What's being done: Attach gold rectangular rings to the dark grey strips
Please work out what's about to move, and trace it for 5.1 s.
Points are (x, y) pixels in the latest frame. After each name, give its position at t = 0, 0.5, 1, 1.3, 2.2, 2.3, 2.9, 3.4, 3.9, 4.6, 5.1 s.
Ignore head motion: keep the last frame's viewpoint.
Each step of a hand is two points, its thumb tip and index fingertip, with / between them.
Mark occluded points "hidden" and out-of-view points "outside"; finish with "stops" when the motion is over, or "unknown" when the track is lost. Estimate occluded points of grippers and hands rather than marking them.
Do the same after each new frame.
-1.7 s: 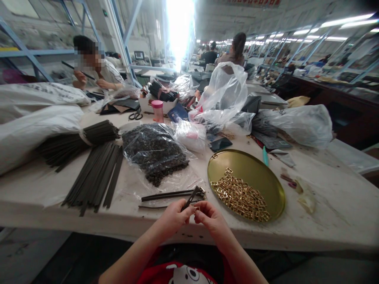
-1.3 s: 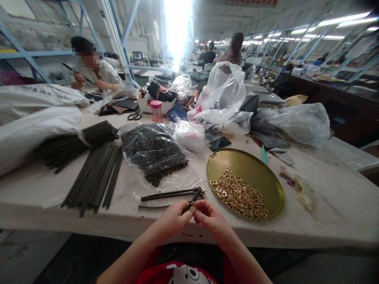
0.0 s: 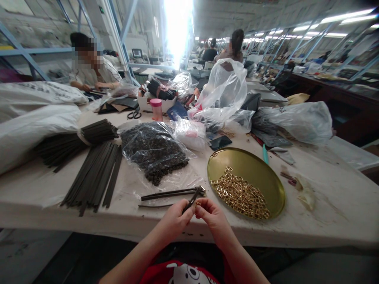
dark grey strip: (190, 204) (187, 211) (184, 213) (184, 215) (185, 215) (186, 214) (193, 210) (193, 209) (190, 213) (192, 217) (187, 210)
gold rectangular ring: (198, 205) (200, 204) (200, 206) (200, 206) (199, 207) (198, 208) (191, 214) (191, 213) (191, 212) (193, 217) (191, 210)
left hand: (195, 206)/(193, 215) (186, 214)/(183, 224) (184, 214)/(185, 221) (185, 217)/(185, 224) (183, 217)/(181, 228) (186, 215)/(182, 225) (195, 214)/(193, 219) (193, 213)/(189, 220) (191, 212)/(185, 219) (189, 218)/(189, 224) (189, 211)/(189, 217)
right hand: (196, 206)/(196, 205) (201, 205)/(198, 198) (200, 209)/(194, 201) (201, 207)/(196, 198) (199, 208)/(194, 199) (199, 209)/(193, 201) (194, 209)/(195, 214) (193, 211)/(195, 211) (195, 214)/(190, 212) (193, 217)/(197, 218) (194, 215)/(190, 212)

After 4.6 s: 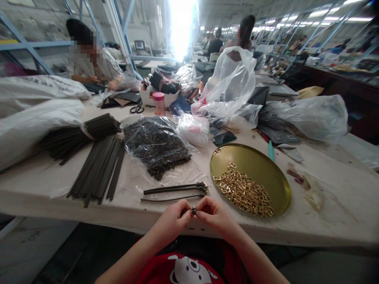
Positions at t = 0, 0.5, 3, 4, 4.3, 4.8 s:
dark grey strip: (193, 212) (189, 205) hidden (151, 220) (155, 229) (158, 216)
gold rectangular ring: (195, 212) (192, 206) hidden hidden hidden (165, 215)
right hand: (194, 213)/(199, 213) (195, 211)/(192, 208) (164, 167)/(158, 159) (164, 165)/(163, 158) (177, 169)/(173, 161) (190, 179)/(191, 182)

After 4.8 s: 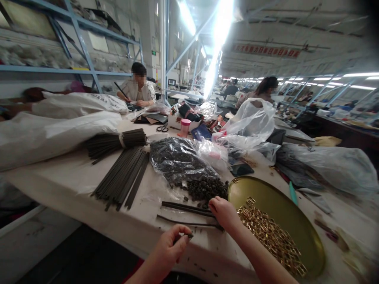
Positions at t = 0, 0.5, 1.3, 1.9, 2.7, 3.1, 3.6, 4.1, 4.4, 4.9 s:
dark grey strip: (184, 235) (186, 231) (197, 218) (199, 222) (203, 236) (205, 239) (208, 243) (215, 246) (211, 248) (209, 247)
gold rectangular ring: (191, 236) (193, 231) (199, 226) (204, 223) (209, 237) (216, 233) (221, 239) (230, 240) (224, 241) (222, 245)
small dark loop: hidden hidden (205, 217) (204, 220) (209, 235) (212, 236) (216, 243) (211, 248) stops
left hand: (191, 237)/(190, 238) (193, 230)/(192, 231) (200, 219)/(202, 219) (198, 227)/(200, 210) (205, 236)/(200, 212) (213, 241)/(212, 239) (211, 247)/(210, 249) (210, 252)/(211, 255) (214, 249)/(211, 257) (214, 251)/(210, 253)
right hand: (211, 204)/(211, 208) (202, 205)/(201, 205) (209, 219)/(209, 220) (208, 222)/(205, 220) (211, 239)/(204, 227) (218, 234)/(214, 225) (220, 238)/(211, 235) (225, 237)/(219, 243) (222, 239)/(214, 245) (219, 242)/(208, 238)

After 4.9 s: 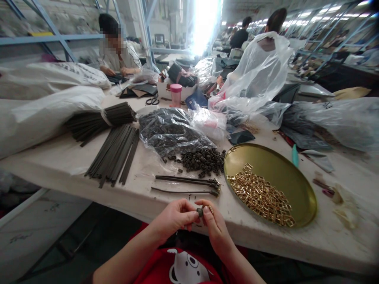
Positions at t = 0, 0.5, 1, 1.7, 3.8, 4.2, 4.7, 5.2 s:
dark grey strip: (197, 212) (197, 210) (197, 214) (196, 220) (186, 183) (182, 179) stops
gold rectangular ring: (209, 209) (206, 212) (204, 215) (201, 220) hidden hidden hidden hidden
small dark loop: (200, 212) (201, 211) (200, 215) (198, 220) hidden hidden hidden hidden
dark grey strip: hidden hidden hidden hidden (131, 147) (148, 167) (194, 202) (180, 194)
left hand: (200, 215)/(197, 217) (199, 214)/(197, 212) (199, 219)/(197, 216) (196, 224)/(199, 225) (132, 160)/(128, 157) (146, 172)/(149, 171) (192, 208)/(197, 208) (181, 198)/(188, 196)
right hand: (206, 207)/(197, 204) (207, 208)/(195, 202) (207, 211)/(203, 213) (202, 223)/(203, 223) (204, 194)/(208, 181) (212, 190)/(213, 180) (205, 179)/(204, 182) (200, 166)/(200, 168)

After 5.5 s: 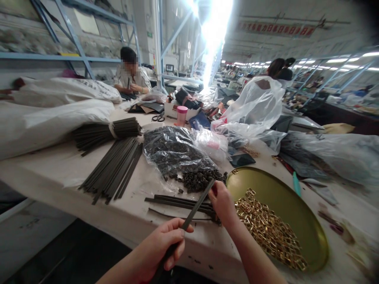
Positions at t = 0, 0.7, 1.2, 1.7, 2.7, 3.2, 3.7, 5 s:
dark grey strip: (184, 227) (186, 267) (192, 263) (201, 262) (196, 259) (194, 268) (195, 274) (198, 247)
small dark loop: (213, 188) (206, 244) (207, 249) (205, 253) (198, 255) (197, 267) (197, 272) (208, 241)
left hand: (186, 233)/(191, 231) (206, 250)/(200, 247) (206, 253)/(202, 253) (208, 261)/(201, 266) (196, 261)/(197, 270) (193, 270)/(195, 281) (193, 274)/outside (195, 252)/(190, 263)
right hand: (210, 187)/(210, 186) (207, 237)/(209, 244) (209, 243)/(209, 249) (208, 247)/(206, 243) (200, 260)/(195, 262) (200, 264)/(195, 272) (201, 270)/(197, 281) (212, 241)/(209, 243)

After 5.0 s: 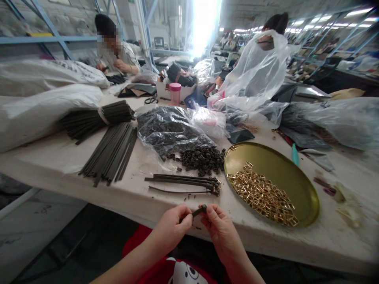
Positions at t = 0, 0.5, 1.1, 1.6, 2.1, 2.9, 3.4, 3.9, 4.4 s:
dark grey strip: (194, 214) (196, 220) (199, 212) (200, 202) (194, 208) stops
small dark loop: (204, 208) (200, 218) hidden hidden hidden hidden hidden hidden hidden
gold rectangular ring: hidden hidden hidden (230, 171) (206, 213) stops
left hand: (192, 218)/(188, 226) (192, 225)/(198, 212) (200, 217)/(197, 225) (201, 204)/(197, 214) (204, 209)/(202, 214) (204, 210)/(199, 218) (206, 211)/(201, 220) (203, 209)/(199, 218) (202, 211)/(199, 220)
right hand: (207, 208)/(205, 210) (204, 216)/(205, 214) (232, 195)/(229, 206) (233, 171)/(230, 175) (205, 217)/(209, 226) (207, 209)/(203, 213) (211, 207)/(205, 214) (211, 209)/(207, 204) (213, 209)/(206, 210)

